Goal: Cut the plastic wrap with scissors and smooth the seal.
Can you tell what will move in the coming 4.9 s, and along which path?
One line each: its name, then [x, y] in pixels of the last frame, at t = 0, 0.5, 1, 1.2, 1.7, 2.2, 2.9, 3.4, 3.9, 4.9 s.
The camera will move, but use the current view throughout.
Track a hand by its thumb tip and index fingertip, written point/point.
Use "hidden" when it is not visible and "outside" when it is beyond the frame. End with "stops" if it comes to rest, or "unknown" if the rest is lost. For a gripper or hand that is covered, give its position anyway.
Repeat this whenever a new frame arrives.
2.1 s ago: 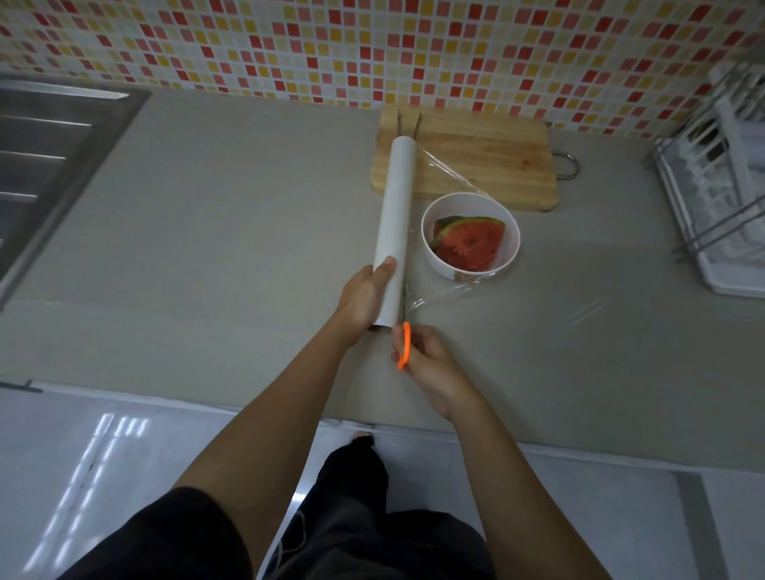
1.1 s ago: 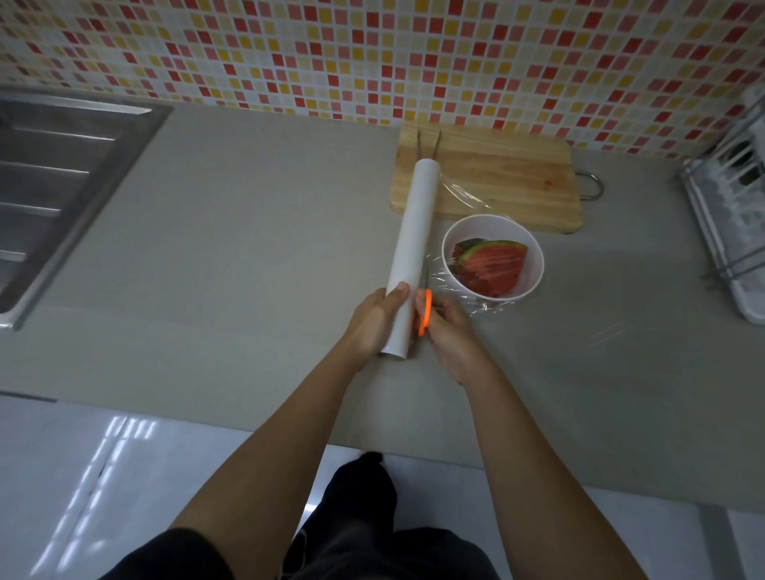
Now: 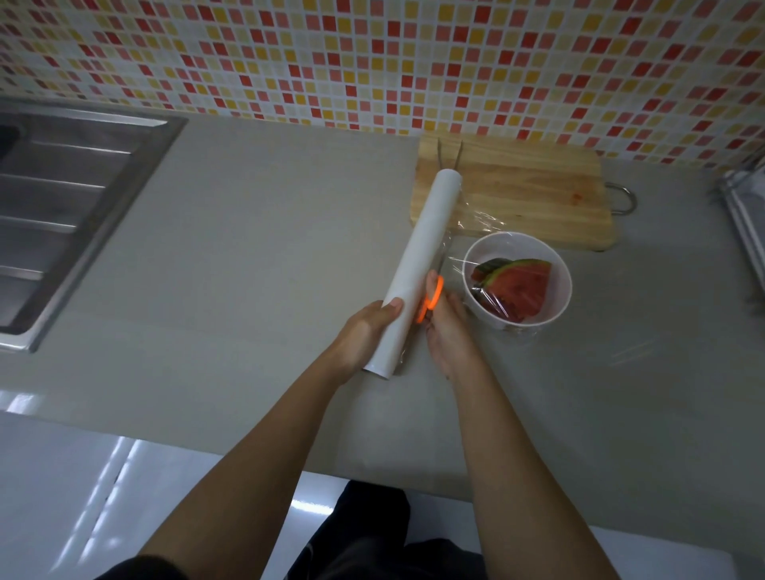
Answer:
white roll of plastic wrap: [416, 269] [401, 266] [378, 263] [369, 263] [333, 277] [317, 279] stops
orange-handled scissors: [439, 280] [433, 257] [428, 235] [426, 227] [411, 235] [370, 299] [368, 310] stops
white bowl of watermelon: [516, 281] [516, 281] [516, 281] [516, 281] [516, 281] [516, 281] [516, 281] [504, 279] [494, 293] [498, 298]
clear sheet of plastic wrap: [501, 271] [502, 271] [504, 272] [506, 273] [511, 276] [511, 276] [511, 276] [501, 279] [490, 294] [495, 300]
left hand: [404, 302]/[405, 319] [381, 299]/[387, 315] [354, 290]/[361, 309] [345, 288]/[354, 307] [314, 300]/[328, 306] [301, 304]/[310, 298] [304, 272]/[281, 251] [445, 232]/[467, 269] [440, 236]/[467, 262] [447, 217]/[474, 217]
right hand: [425, 272]/[416, 282] [418, 250]/[415, 261] [415, 225]/[410, 239] [413, 216]/[407, 236] [397, 230]/[394, 254] [362, 307]/[377, 314] [413, 258]/[433, 253] [581, 217]/[564, 236] [575, 255]/[536, 276] [571, 249]/[539, 245]

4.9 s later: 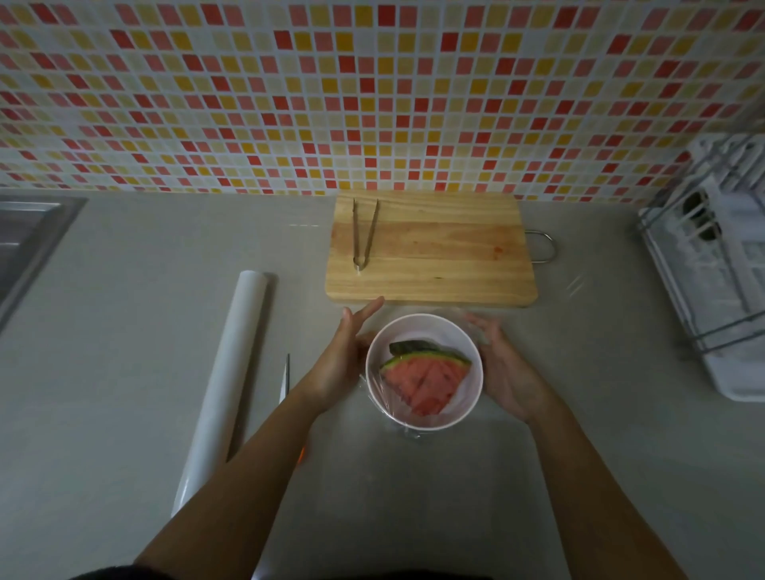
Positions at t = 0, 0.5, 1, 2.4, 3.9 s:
left hand: [348, 306]/[381, 298] [372, 311]/[408, 315] [374, 308]/[402, 312] [379, 313]/[406, 311] [397, 309]/[414, 313]
right hand: [487, 319]/[457, 315] [457, 316]/[430, 314] [455, 308]/[430, 316] [482, 307]/[436, 317] [457, 320]/[439, 316]

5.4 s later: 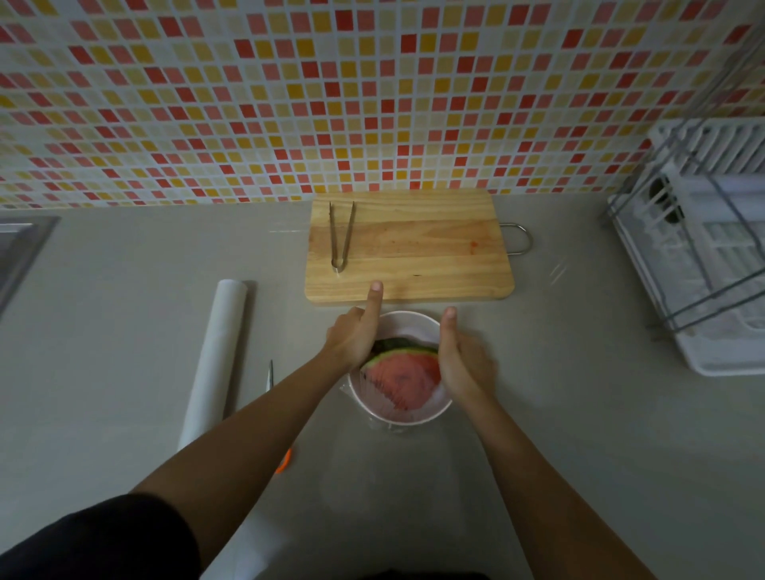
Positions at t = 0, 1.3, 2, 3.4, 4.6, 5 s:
left hand: [377, 280]/[381, 324] [350, 320]/[386, 317] [353, 306]/[378, 309] [323, 326]/[363, 329] [375, 372]/[328, 336] [387, 346]/[388, 310]
right hand: [457, 310]/[430, 339] [450, 344]/[438, 318] [462, 328]/[444, 317] [425, 288]/[423, 273] [415, 357]/[422, 306] [431, 344]/[430, 306]

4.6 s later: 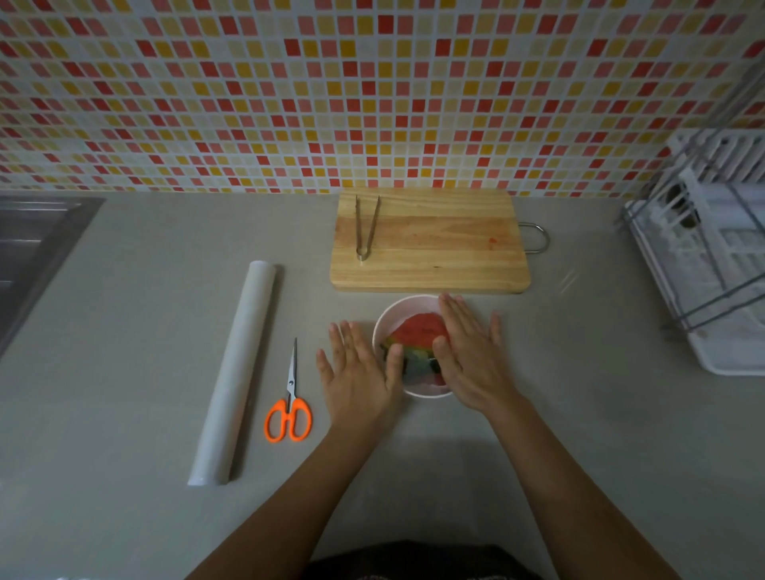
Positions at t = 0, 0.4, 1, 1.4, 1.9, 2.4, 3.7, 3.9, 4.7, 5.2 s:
left hand: [398, 347]/[352, 316] [410, 326]/[410, 294] [381, 333]/[366, 309] [389, 303]/[403, 282] [406, 305]/[417, 290] [395, 284]/[416, 278] [391, 277]/[400, 320] [385, 280]/[393, 333] [376, 280]/[389, 333] [334, 345]/[383, 340]
right hand: [437, 333]/[443, 291] [452, 324]/[450, 292] [480, 332]/[473, 307] [467, 298]/[447, 280] [463, 289]/[429, 299] [498, 303]/[481, 286] [480, 304]/[440, 321] [474, 303]/[441, 323] [477, 285]/[451, 343] [501, 300]/[448, 322]

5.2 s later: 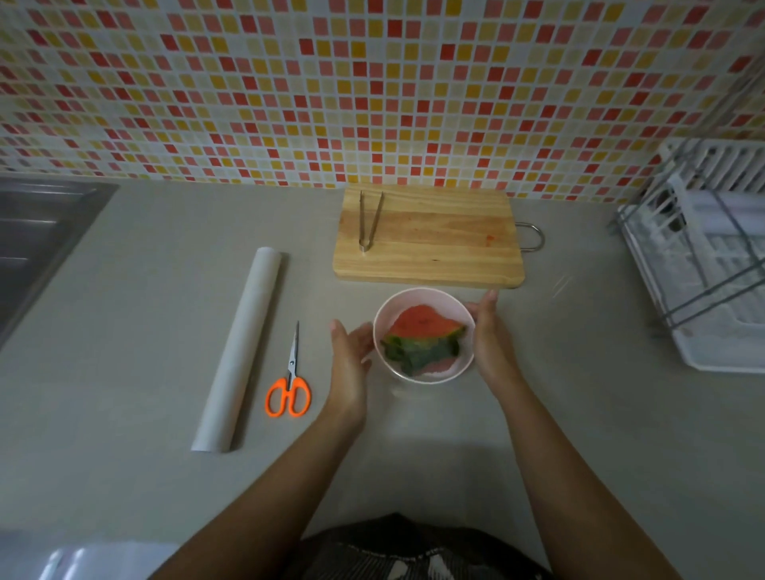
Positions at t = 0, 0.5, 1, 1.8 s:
white bowl of watermelon: [424, 335] [422, 337] [420, 334] [407, 333]
clear sheet of plastic wrap: [424, 335] [422, 337] [420, 334] [407, 334]
left hand: [335, 325]/[381, 325] [365, 316]/[399, 307] [335, 329]/[367, 332] [341, 319]/[388, 311]
right hand: [494, 288]/[444, 310] [483, 303]/[441, 302] [491, 286]/[441, 303] [474, 321]/[428, 314]

